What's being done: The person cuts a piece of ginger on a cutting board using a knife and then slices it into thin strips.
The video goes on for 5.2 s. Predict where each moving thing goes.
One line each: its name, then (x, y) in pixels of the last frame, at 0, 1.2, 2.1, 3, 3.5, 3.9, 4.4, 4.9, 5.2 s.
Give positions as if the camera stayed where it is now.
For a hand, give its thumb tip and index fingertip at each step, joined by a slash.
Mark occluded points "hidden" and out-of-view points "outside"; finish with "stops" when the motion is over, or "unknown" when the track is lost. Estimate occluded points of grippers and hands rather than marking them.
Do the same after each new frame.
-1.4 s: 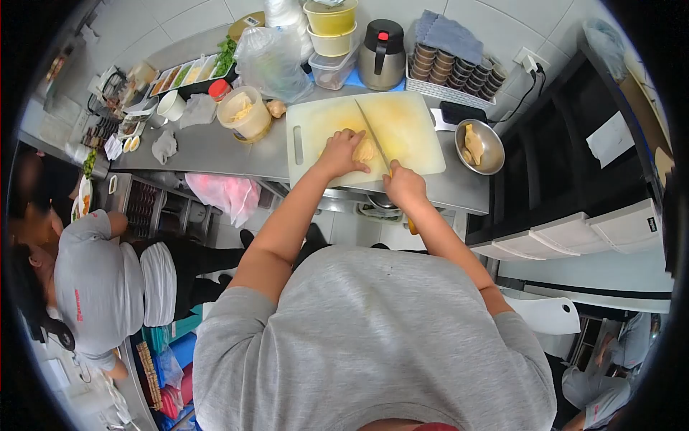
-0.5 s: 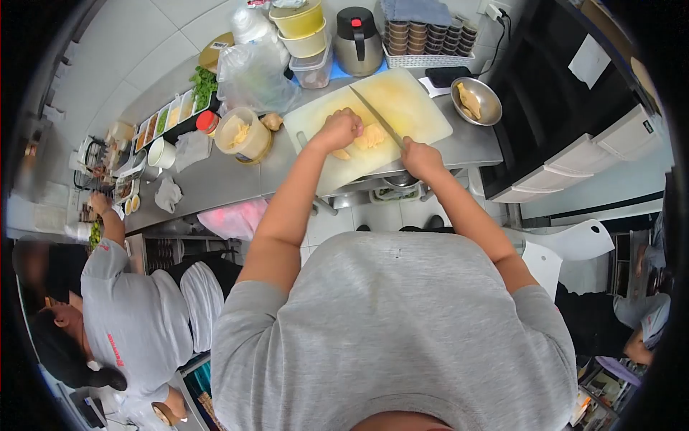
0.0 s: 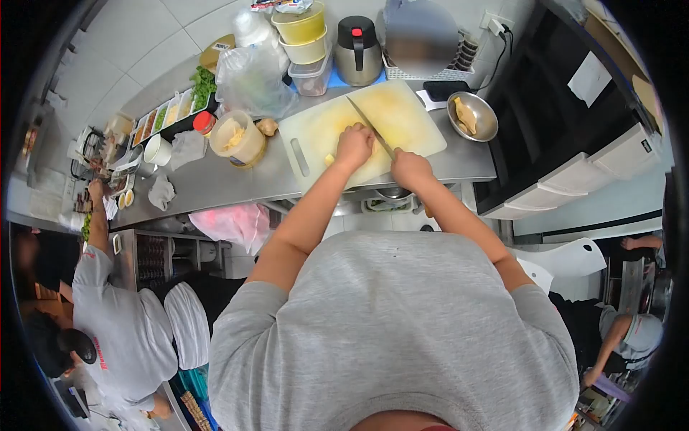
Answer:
large knife with orange handle: (381, 141) (372, 134) (372, 135) (371, 134) (369, 133) (369, 135) (368, 138) (374, 141) (368, 135)
right hand: (399, 162)/(400, 159) (387, 154)/(389, 154) (390, 157)/(390, 157) (388, 159)/(390, 159) (385, 159)/(385, 157) stops

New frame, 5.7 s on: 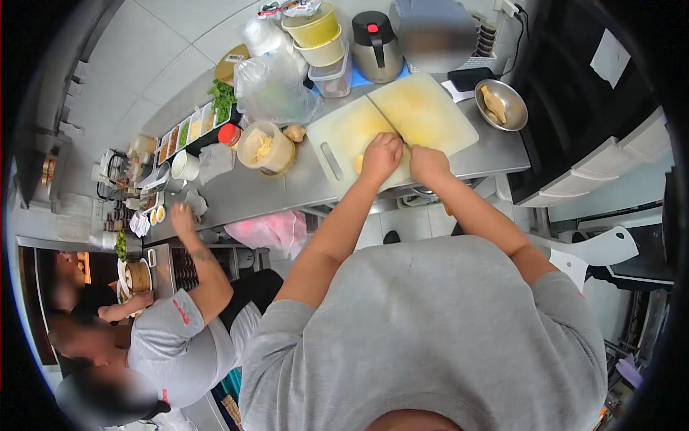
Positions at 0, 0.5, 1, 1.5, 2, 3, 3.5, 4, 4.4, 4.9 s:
right hand: (416, 162)/(417, 159) (418, 158)/(419, 157) (417, 159)/(417, 159) (415, 161)/(415, 159) (414, 158)/(414, 158) (412, 155)/(414, 156) (410, 156)/(411, 156) (410, 156)/(411, 155) (406, 159)/(408, 159) (403, 153)/(406, 154)

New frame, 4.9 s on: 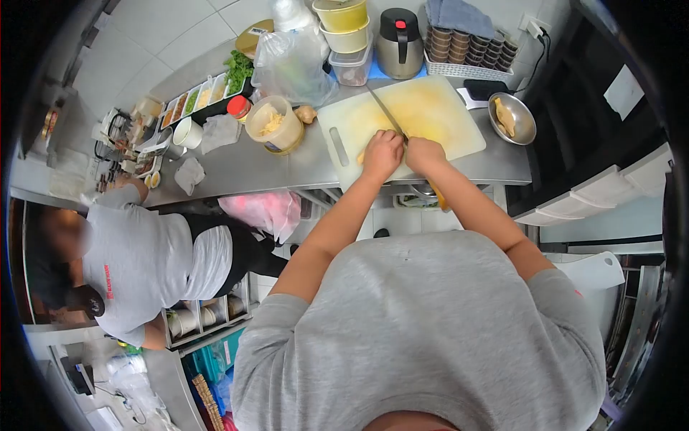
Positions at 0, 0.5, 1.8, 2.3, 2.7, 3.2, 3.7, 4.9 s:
left hand: (401, 146)/(400, 143) (399, 145)/(400, 141) (395, 145)/(397, 140) (395, 144)/(396, 139) (393, 147)/(395, 142) (392, 146)/(393, 142) (391, 147)/(392, 143) (388, 151)/(389, 148)

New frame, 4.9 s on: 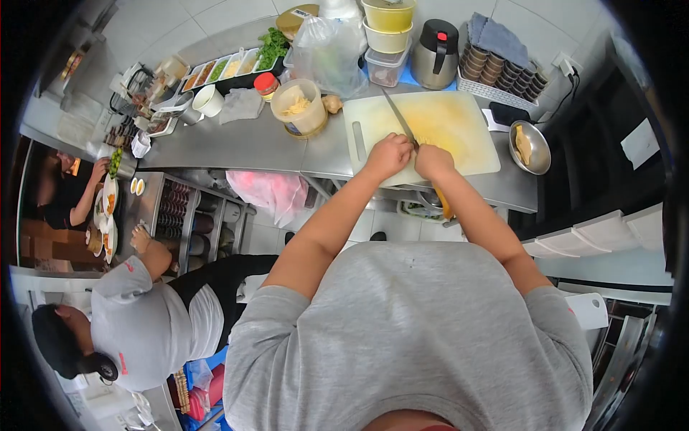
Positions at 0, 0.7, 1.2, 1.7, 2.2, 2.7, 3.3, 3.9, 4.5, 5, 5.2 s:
large knife with orange handle: (411, 137) (410, 139) (408, 137) (406, 136) (403, 136) (404, 139) (408, 143) (405, 143) (401, 140) stops

